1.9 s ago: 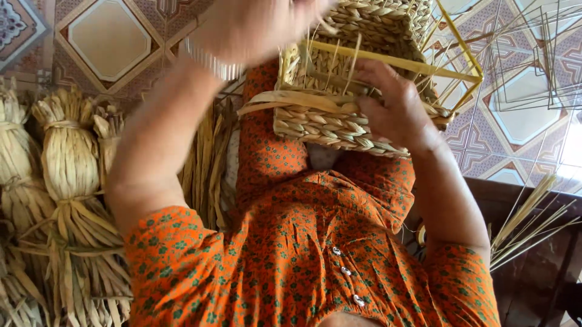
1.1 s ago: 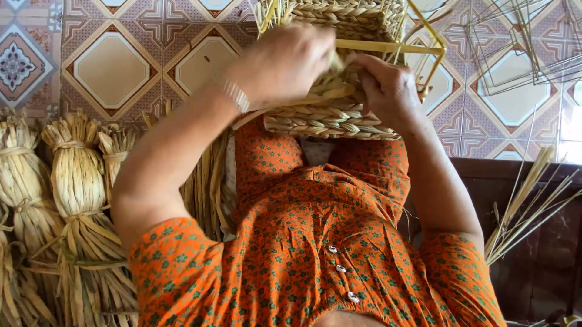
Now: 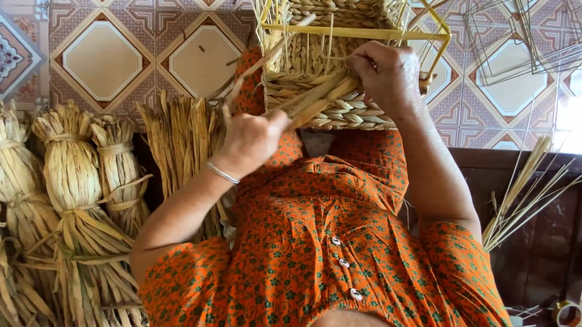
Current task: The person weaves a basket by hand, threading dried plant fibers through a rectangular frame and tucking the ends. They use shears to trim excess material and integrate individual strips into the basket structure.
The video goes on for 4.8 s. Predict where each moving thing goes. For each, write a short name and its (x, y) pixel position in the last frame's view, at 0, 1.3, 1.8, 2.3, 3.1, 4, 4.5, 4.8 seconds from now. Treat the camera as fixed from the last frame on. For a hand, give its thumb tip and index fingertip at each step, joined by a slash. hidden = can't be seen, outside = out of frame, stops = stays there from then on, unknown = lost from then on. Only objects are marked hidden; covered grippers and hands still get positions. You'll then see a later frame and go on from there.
pale dried fiber weaving strands: (311, 100) (294, 84) (294, 75) (291, 84) (288, 77) (301, 46) (293, 71) (291, 82)
left hand: (284, 121)/(273, 129) (322, 96)/(330, 70) (323, 82)/(331, 80) (260, 76)/(263, 72) (290, 101)/(283, 89) (317, 62)/(314, 51) (284, 80)/(279, 55) (272, 92)/(273, 85)
right hand: (350, 56)/(352, 60) (355, 70)/(352, 62) (351, 60)/(350, 57) (337, 60)/(341, 68) (332, 62)/(324, 61) (341, 64)/(340, 62) (326, 75)/(325, 72) (326, 57)/(330, 63)

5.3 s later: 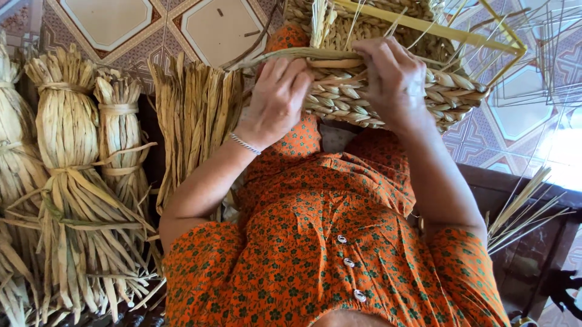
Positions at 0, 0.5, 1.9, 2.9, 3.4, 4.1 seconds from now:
woven basket with yellow rectangular frame: (387, 60) (382, 60) (370, 75) (370, 67) (385, 58) (382, 62)
pale dried fiber weaving strands: (309, 56) (318, 60) (287, 77) (284, 73) (326, 84) (286, 76)
long dried fiber strip: hidden hidden hidden (107, 55) (228, 55) (220, 60)
left hand: (308, 79)/(308, 75) (335, 69)/(345, 51) (176, 75)/(178, 76) (206, 29)/(203, 36) (336, 62)/(333, 50) (305, 101)/(302, 90)
right hand: (369, 51)/(360, 47) (363, 58)/(364, 56) (377, 68)/(372, 62) (349, 62)/(352, 64) (347, 76)/(353, 74) (339, 49)/(331, 41)

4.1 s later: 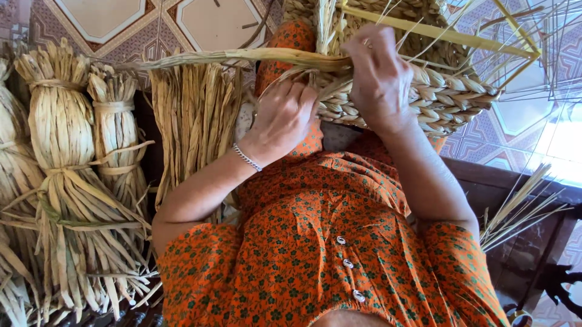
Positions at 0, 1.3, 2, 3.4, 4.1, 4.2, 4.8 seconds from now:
woven basket with yellow rectangular frame: (405, 65) (391, 74) (393, 73) (392, 74) (412, 44) (405, 46) (393, 45)
long dried fiber strip: (232, 56) (231, 101) (219, 117) (218, 51) outside (520, 6) (367, 7)
left hand: (318, 101)/(315, 89) (318, 51)/(323, 24) (303, 55)/(303, 40) (276, 38)/(273, 39) (285, 41)/(286, 29) (275, 9)/outside (301, 44)/(265, 4)
right hand: (359, 49)/(351, 41) (336, 64)/(340, 65) (336, 68)/(335, 51) (338, 56)/(334, 43) (524, 21)/(527, 7) (570, 37)/(571, 27) (504, 80)/(523, 68)

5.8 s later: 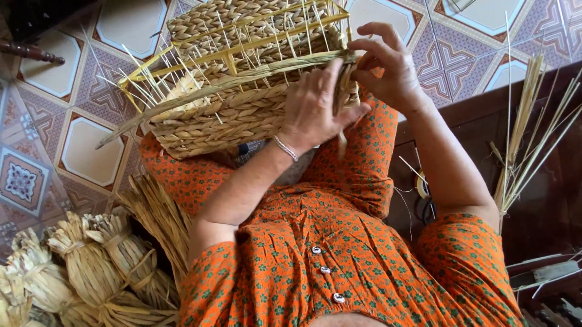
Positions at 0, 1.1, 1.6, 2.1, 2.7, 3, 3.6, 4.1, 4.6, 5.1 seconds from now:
long dried fiber strip: (227, 84) (298, 12) (202, 80) (246, 142) (235, 121) (232, 135) (303, 113) (286, 155) (283, 155) (251, 129)
left hand: (357, 106)/(336, 63) (325, 55)/(325, 49) (344, 100)/(340, 88) (291, 91)/(286, 94) (303, 81)/(306, 76) (315, 68)/(312, 58) (300, 70)/(307, 75) (279, 77)/(276, 70) (273, 104)/(289, 87) (288, 83)/(286, 77)
right hand: (357, 72)/(350, 48) (352, 53)/(351, 51) (339, 55)/(336, 56) (340, 49)/(341, 56) (341, 84)/(328, 63) (335, 70)/(333, 63) (335, 66)/(333, 60) (323, 78)/(320, 72) (321, 57)/(330, 55) (317, 81)/(314, 71)

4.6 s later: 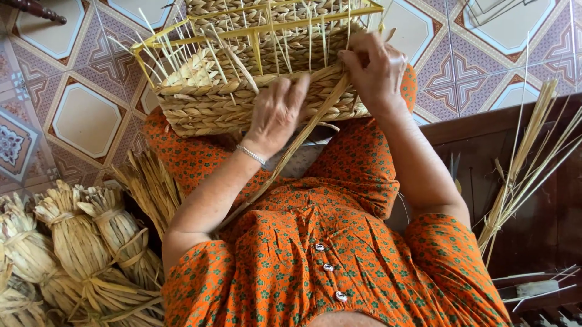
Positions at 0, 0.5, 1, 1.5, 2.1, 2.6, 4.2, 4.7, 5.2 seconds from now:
woven basket with yellow rectangular frame: (264, 71) (263, 70) (264, 68) (266, 68) (266, 69) (264, 73) (291, 73) (286, 68) (277, 80)
long dried fiber strip: (293, 145) (264, 115) (294, 119) (293, 72) (217, 106) (217, 124) (302, 148) (304, 143) (282, 153)
left hand: (287, 92)/(307, 76) (308, 72)/(306, 64) (326, 61)/(324, 66) (276, 74)/(270, 74) (310, 119)/(294, 99) (289, 72)/(284, 62) (210, 118)/(208, 116) (142, 155)/(135, 150) (166, 98)/(165, 94)
right hand: (344, 48)/(353, 46) (340, 72)/(338, 62) (349, 48)/(344, 46) (334, 52)/(333, 56) (327, 44)/(321, 43) (323, 62)/(324, 58) (349, 65)/(349, 61) (348, 60)/(348, 58) (333, 74)/(330, 72)

